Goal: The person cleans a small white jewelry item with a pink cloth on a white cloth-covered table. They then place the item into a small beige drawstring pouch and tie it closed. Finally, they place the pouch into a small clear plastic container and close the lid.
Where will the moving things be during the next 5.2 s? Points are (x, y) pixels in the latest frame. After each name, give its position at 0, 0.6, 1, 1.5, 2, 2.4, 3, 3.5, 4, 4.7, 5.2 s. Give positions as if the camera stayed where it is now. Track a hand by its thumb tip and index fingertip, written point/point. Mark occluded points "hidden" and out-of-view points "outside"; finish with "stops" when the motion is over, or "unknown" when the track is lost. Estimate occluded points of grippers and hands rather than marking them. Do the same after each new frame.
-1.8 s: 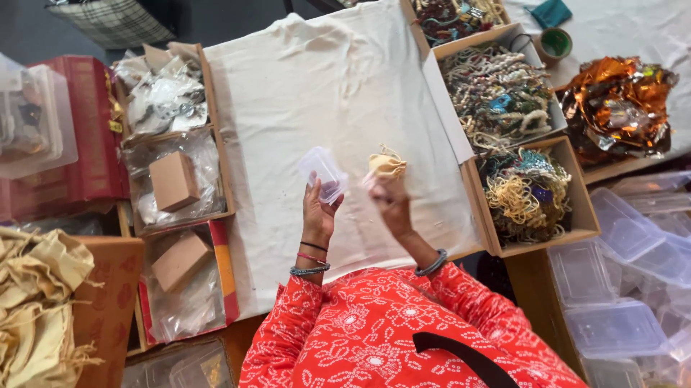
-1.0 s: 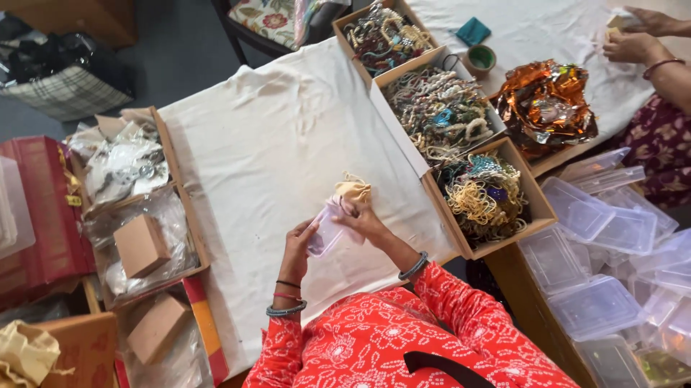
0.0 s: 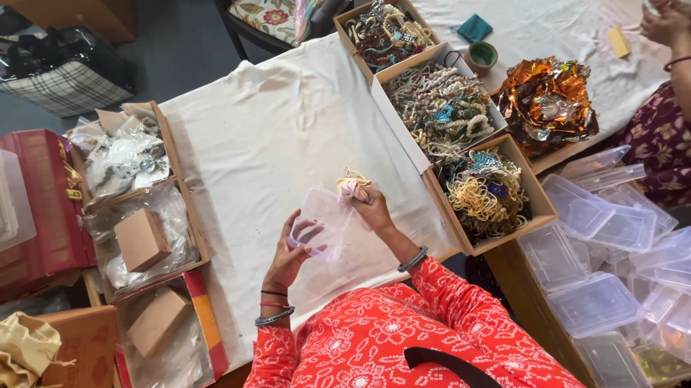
small clear plastic hinged container: (324, 221) (311, 215) (310, 202) (306, 205) (301, 205) (294, 200) (303, 204) (293, 205) (308, 211) (325, 209) (292, 221)
pink cloth: (352, 196) (340, 190) (311, 209) (311, 192) (342, 199) (305, 216) (321, 213) (333, 211) (340, 209) (341, 225) (382, 197)
left hand: (308, 245)/(299, 209) (296, 213)/(304, 209) (306, 211)/(323, 213) (299, 216)/(310, 203) (281, 212)/(277, 196) (287, 210)/(285, 196) (302, 213)/(301, 205) (265, 212)/(283, 199) (281, 209)/(298, 204) (307, 208)/(313, 208) (271, 223)/(273, 223)
right hand: (349, 200)/(345, 192) (338, 200)/(343, 180) (319, 220)/(310, 200) (319, 206)/(305, 192) (343, 196)/(343, 185) (307, 232)/(300, 221) (306, 244)/(301, 237) (336, 208)/(332, 194) (348, 202)/(339, 194) (346, 199)/(327, 203) (375, 205)/(376, 194)

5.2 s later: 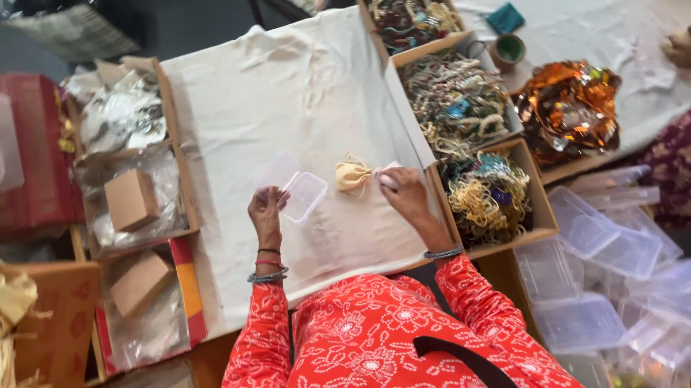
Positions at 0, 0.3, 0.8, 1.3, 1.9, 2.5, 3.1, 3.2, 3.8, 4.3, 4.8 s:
small clear plastic hinged container: (294, 190) (290, 192) (281, 176) (274, 168) stops
pink cloth: (389, 178) (405, 178) stops
small beige drawstring pouch: (352, 176) (352, 176) (352, 176) (348, 173) (294, 186) (281, 185) (288, 187) (288, 189) (288, 194) (301, 181) (287, 192)
left hand: (272, 189)/(275, 190) (272, 186)/(276, 187) (288, 203)/(271, 182) (289, 209)/(275, 184) (290, 208)/(276, 183) (293, 206)/(270, 176) (294, 192)/(294, 185) (295, 193)/(295, 185) (297, 195)/(295, 192) (280, 189)/(273, 179) (302, 197)/(304, 196)
right hand: (380, 185)/(383, 174) (336, 190)/(336, 188) (314, 187)/(316, 188) (359, 171)/(369, 160) (315, 180)/(317, 176) (306, 187)/(302, 169) (305, 193)/(306, 185) (305, 193)/(306, 186) (307, 194)/(308, 188) (325, 185)/(324, 182) (306, 197)/(303, 190)

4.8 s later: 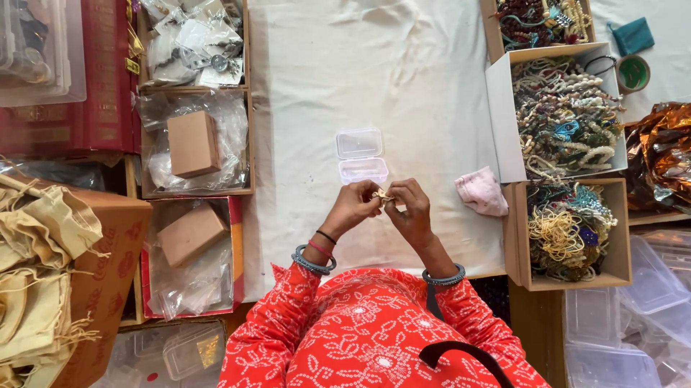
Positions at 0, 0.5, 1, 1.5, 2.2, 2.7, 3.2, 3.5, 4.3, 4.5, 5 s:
small beige drawstring pouch: (382, 196) (371, 194) (378, 191) (378, 197) (378, 208) (382, 207) (388, 207) (378, 211) (371, 205) stops
left hand: (381, 196)/(381, 194) (362, 182)/(359, 184) (368, 186)/(364, 185) (379, 196)/(376, 190) (376, 200)/(376, 197) (343, 185)/(347, 184) (381, 201)/(382, 189) (373, 194)/(374, 194) (370, 190)/(372, 190) stops
right hand: (389, 199)/(390, 193) (380, 197)/(383, 192) (381, 198)/(388, 193) (393, 196)/(394, 192) (415, 195)/(415, 188) (390, 208)/(393, 207) (398, 204)/(396, 203) (403, 199)/(399, 209) (387, 202)/(391, 183) (392, 203)/(389, 197) (381, 196)/(397, 182)

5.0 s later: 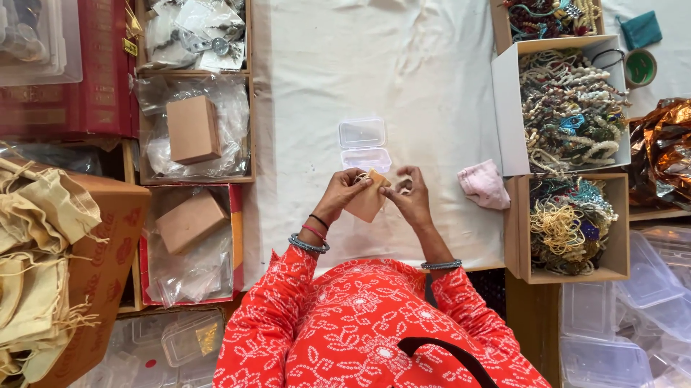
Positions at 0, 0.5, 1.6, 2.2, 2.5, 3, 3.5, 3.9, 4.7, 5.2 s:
small beige drawstring pouch: (369, 195) (372, 180) (384, 144) (360, 158) (361, 160) (368, 164) (366, 160) (369, 165) (361, 161) (356, 165)
left hand: (369, 178)/(372, 179) (366, 184)/(365, 174) (354, 175)/(355, 163) (336, 175)/(338, 166) (343, 179)/(343, 170) (361, 179)/(363, 162) (365, 183)/(368, 163) (364, 183)/(369, 167) stops
right hand: (382, 188)/(398, 173) (382, 177)/(385, 170) (394, 139)/(395, 139) (367, 156)/(371, 157) (371, 162)/(373, 160) (379, 166)/(383, 156) (374, 168)/(377, 164) (379, 176)/(375, 159) (373, 153)/(376, 152) (366, 165)/(359, 155)

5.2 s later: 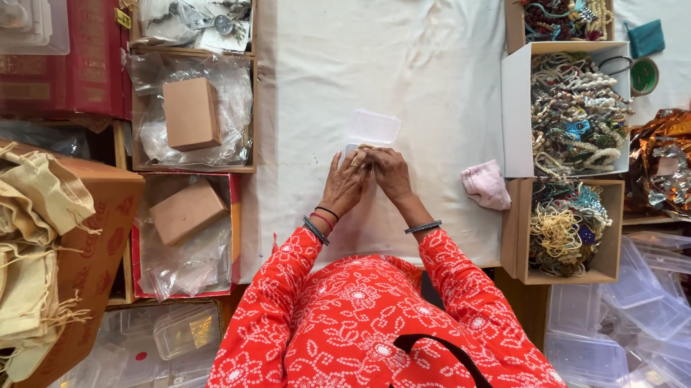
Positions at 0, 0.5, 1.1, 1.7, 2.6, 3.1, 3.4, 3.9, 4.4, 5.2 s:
small clear plastic hinged container: (373, 138) (373, 138) (373, 138) (373, 138) (370, 157) (370, 157) (367, 156) (363, 155) (364, 156) (353, 156)
left hand: (362, 179)/(369, 160) (353, 182)/(371, 164) (359, 173)/(367, 151) (363, 184)/(368, 157) (353, 165)/(346, 143) (353, 169)/(350, 146) (353, 172)/(348, 148) (348, 171)/(343, 145) (344, 171)/(339, 153) (336, 201)/(329, 181)
right hand: (372, 159)/(365, 149) (382, 181)/(372, 172) (371, 164)/(370, 154) (373, 171)/(376, 154) (388, 165)/(397, 148) (388, 163)/(392, 155) (386, 160)/(389, 151) (382, 158)/(383, 149) (380, 156)/(381, 147) (353, 171)/(371, 137)

